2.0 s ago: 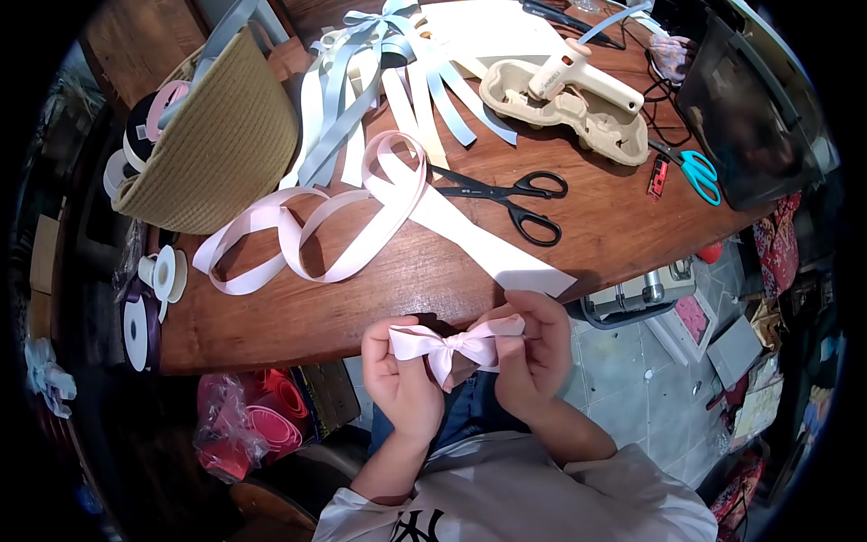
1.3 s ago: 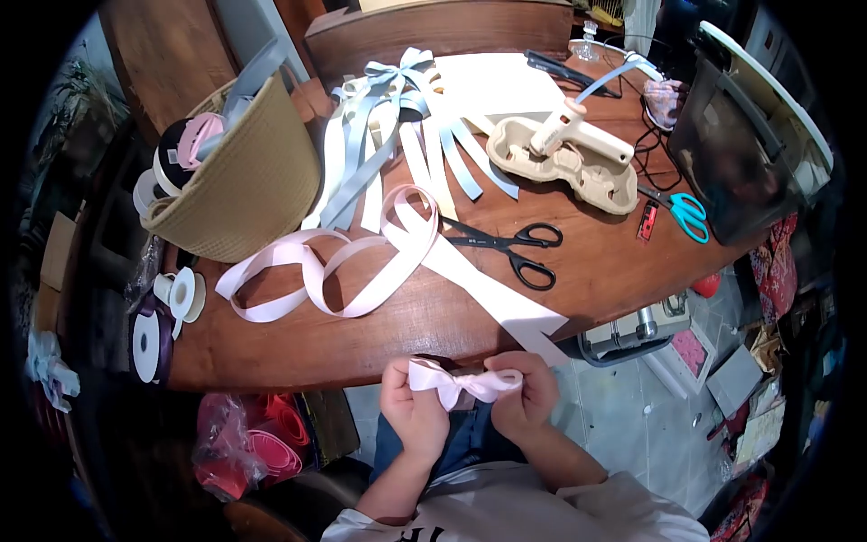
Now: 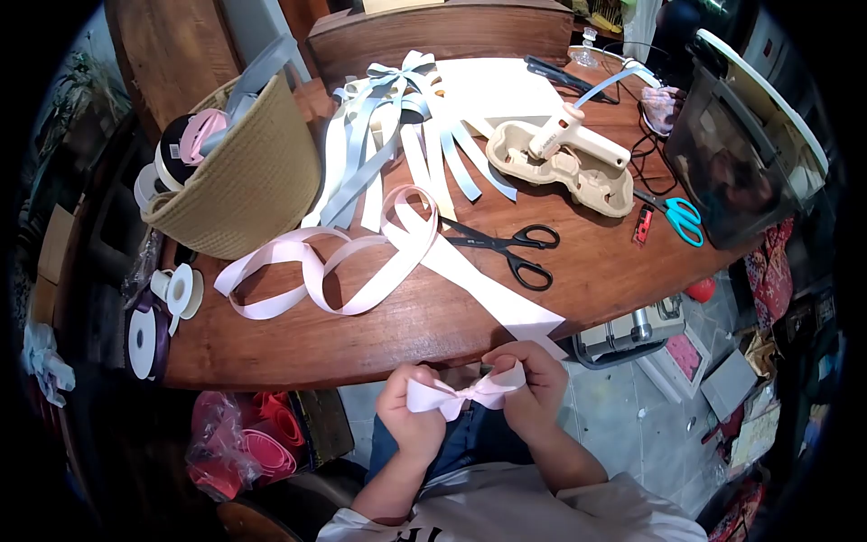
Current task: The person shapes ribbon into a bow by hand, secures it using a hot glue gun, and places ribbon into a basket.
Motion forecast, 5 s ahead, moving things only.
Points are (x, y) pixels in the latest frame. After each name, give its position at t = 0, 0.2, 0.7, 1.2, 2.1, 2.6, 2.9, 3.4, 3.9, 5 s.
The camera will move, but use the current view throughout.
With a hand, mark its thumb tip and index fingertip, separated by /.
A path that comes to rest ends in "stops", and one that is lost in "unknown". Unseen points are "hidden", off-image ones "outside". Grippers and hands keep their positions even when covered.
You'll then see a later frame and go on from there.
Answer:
pink ribbon bow: (463, 394) (463, 393) (472, 388) (467, 383) (445, 383) (438, 390) (419, 387) (446, 405) (504, 389) (485, 378)
left hand: (417, 366)/(432, 387) (419, 371)/(433, 387) (412, 369)/(430, 386) (412, 353)/(430, 379) (386, 361)/(415, 383) (387, 365)/(412, 385) (360, 360)/(399, 382) (380, 358)/(432, 380) (413, 373)/(431, 388) (401, 355)/(428, 374)
right hand: (501, 365)/(491, 356) (503, 367)/(494, 366) (520, 354)/(518, 356) (501, 359)/(502, 336) (475, 385)/(477, 376) (486, 378)/(481, 383) (487, 391)/(480, 395) (510, 399)/(510, 353) (581, 353)/(541, 364) (555, 341)/(550, 326)

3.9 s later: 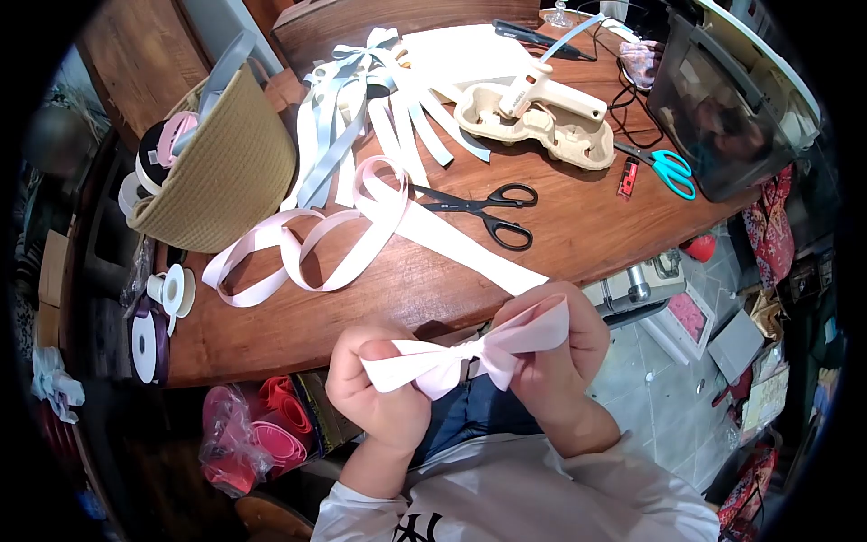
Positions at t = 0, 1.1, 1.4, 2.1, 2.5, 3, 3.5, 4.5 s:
pink ribbon bow: (467, 351) (453, 341) (459, 349) (469, 320) (462, 311) (497, 292) (485, 299) (476, 306)
left hand: (368, 338)/(396, 354) (365, 323)/(398, 341) (367, 334)/(399, 345) (385, 300)/(396, 325) (380, 303)/(390, 317) (451, 300)/(447, 290) (454, 288)/(453, 277) (398, 296)/(418, 308)
right hand: (548, 307)/(509, 323) (526, 297)/(521, 282) (529, 303)/(523, 286) (533, 285)/(540, 269) (517, 281)/(527, 263) (540, 237)/(523, 266) (523, 277)/(499, 287) (535, 261)/(517, 266)

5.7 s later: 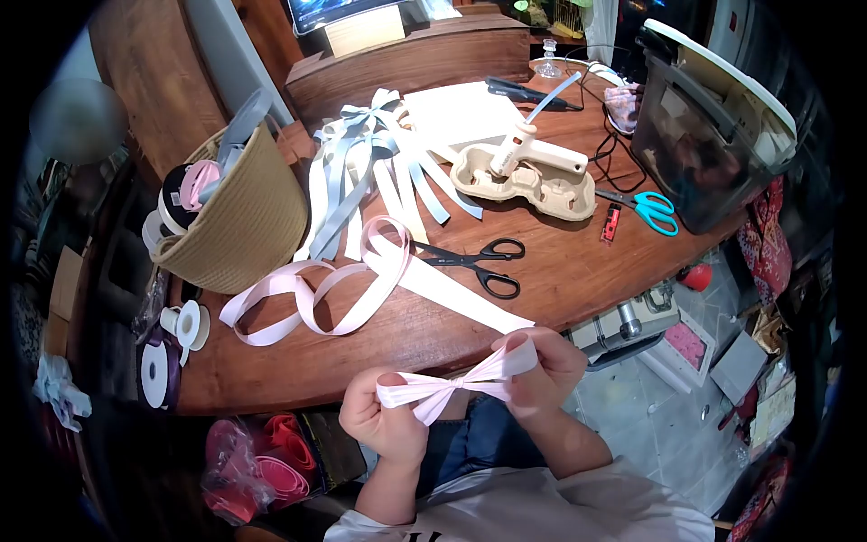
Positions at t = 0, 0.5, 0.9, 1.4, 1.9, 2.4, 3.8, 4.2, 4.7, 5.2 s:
pink ribbon bow: (454, 383) (443, 381) (449, 360) (429, 365) (435, 375) (455, 461) (404, 209) stops
pink ribbon length: (374, 295) (374, 295) (374, 295) (374, 295) (374, 295) (374, 295) (324, 297) (319, 125) (440, 67) (517, 432)
looped pink ribbon length: (303, 297) (303, 297) (303, 297) (303, 297) (303, 297) (303, 297) (303, 297) (311, 286) stops
left hand: (388, 373)/(397, 382) (366, 371)/(386, 381) (409, 378)/(413, 359) (415, 372)/(409, 357) (407, 377)/(406, 362) (463, 478)/(450, 445) (429, 442)/(428, 429) (423, 440)/(420, 427) (425, 410)/(422, 399) (388, 400)/(413, 388)
right hand: (511, 344)/(503, 342) (504, 344)/(490, 344) (492, 320)/(480, 333) (470, 358)/(460, 329) (451, 374)/(453, 361) (453, 468)/(457, 438) (323, 318)/(331, 311) outside/(230, 9) (600, 263)/(595, 258) (485, 511)/(500, 482)

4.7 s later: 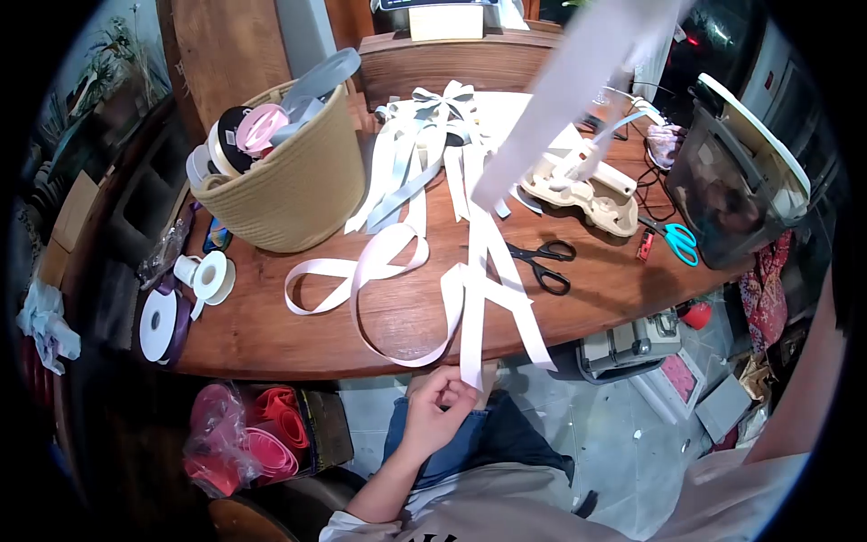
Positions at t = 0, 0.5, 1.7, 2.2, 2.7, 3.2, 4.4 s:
pink ribbon length: (576, 81) (644, 396) (646, 525) (639, 276) (521, 363) (503, 361) (489, 371)
left hand: (474, 392)/(474, 380) (518, 356)/(531, 349) outside (289, 314)/(335, 287) (459, 364)/(476, 372) (490, 378)/(486, 358) (482, 368)/(480, 355)
right hand: (704, 249)/(692, 250) (668, 410)/(653, 402) (660, 517)/(642, 509) (677, 247)/(627, 288) (563, 353)/(552, 359) (514, 374)/(525, 345) (494, 388)/(498, 373)

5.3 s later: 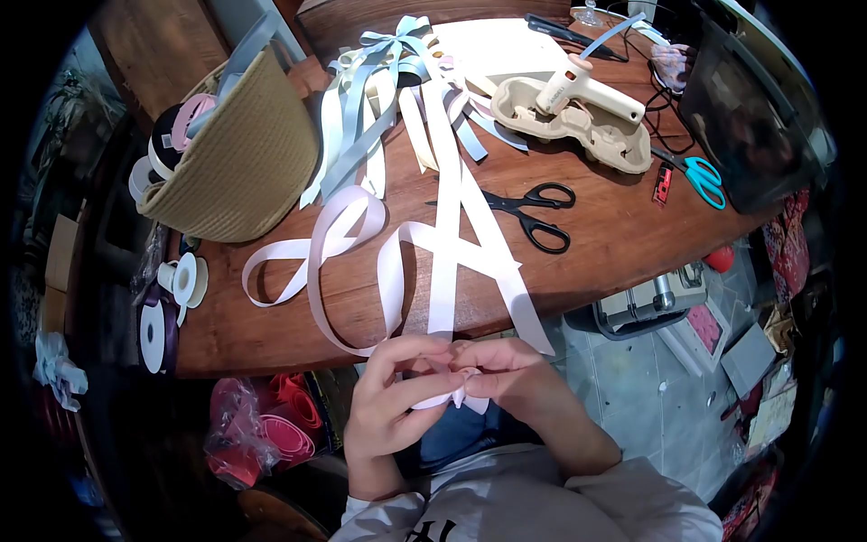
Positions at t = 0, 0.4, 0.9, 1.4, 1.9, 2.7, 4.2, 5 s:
left hand: (450, 392)/(453, 368) (452, 411)/(461, 395) (428, 391)/(422, 383) (394, 396)/(389, 388) (408, 403)/(399, 391) (388, 390)/(401, 397) (413, 387)/(420, 392) (410, 382)/(421, 386)
right hand: (466, 389)/(445, 384) (462, 387)/(446, 386) (498, 384)/(514, 351) (495, 389)/(504, 385) (480, 398)/(484, 390) (516, 394)/(517, 402) (526, 358)/(525, 340) (499, 377)/(496, 337)

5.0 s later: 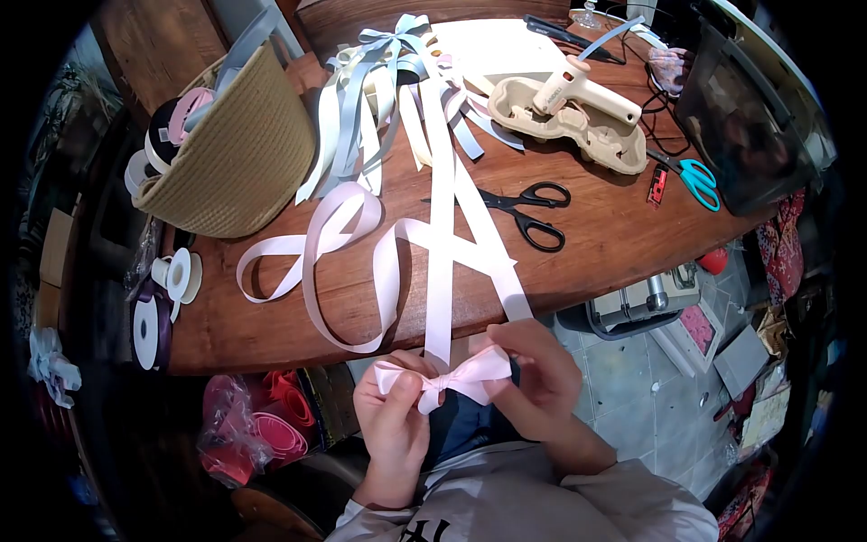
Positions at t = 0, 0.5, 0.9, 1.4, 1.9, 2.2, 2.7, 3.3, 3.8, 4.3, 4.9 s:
pink ribbon length: (442, 383) (446, 387) (461, 385) (461, 386) (436, 368) (437, 379) (435, 376) (413, 390) (397, 357) (405, 378) (418, 385)
left hand: (406, 378)/(416, 382) (412, 383)/(427, 389) (424, 385)/(434, 387) (454, 388)/(311, 374) (391, 405)/(330, 379) (375, 409)/(386, 360) (382, 403)/(365, 345) (356, 368)/(360, 341) (320, 348)/(328, 345) (315, 345)/(349, 349) (340, 345)/(365, 360)
right hand: (495, 374)/(492, 333) (500, 372)/(492, 338) (499, 369)/(495, 347) (518, 370)/(538, 334) (528, 372)/(544, 321) (533, 367)/(531, 317) (520, 291)/(486, 294) (443, 328)/(430, 308) (438, 380)/(511, 315) (485, 360)/(492, 295) (472, 355)/(458, 302)

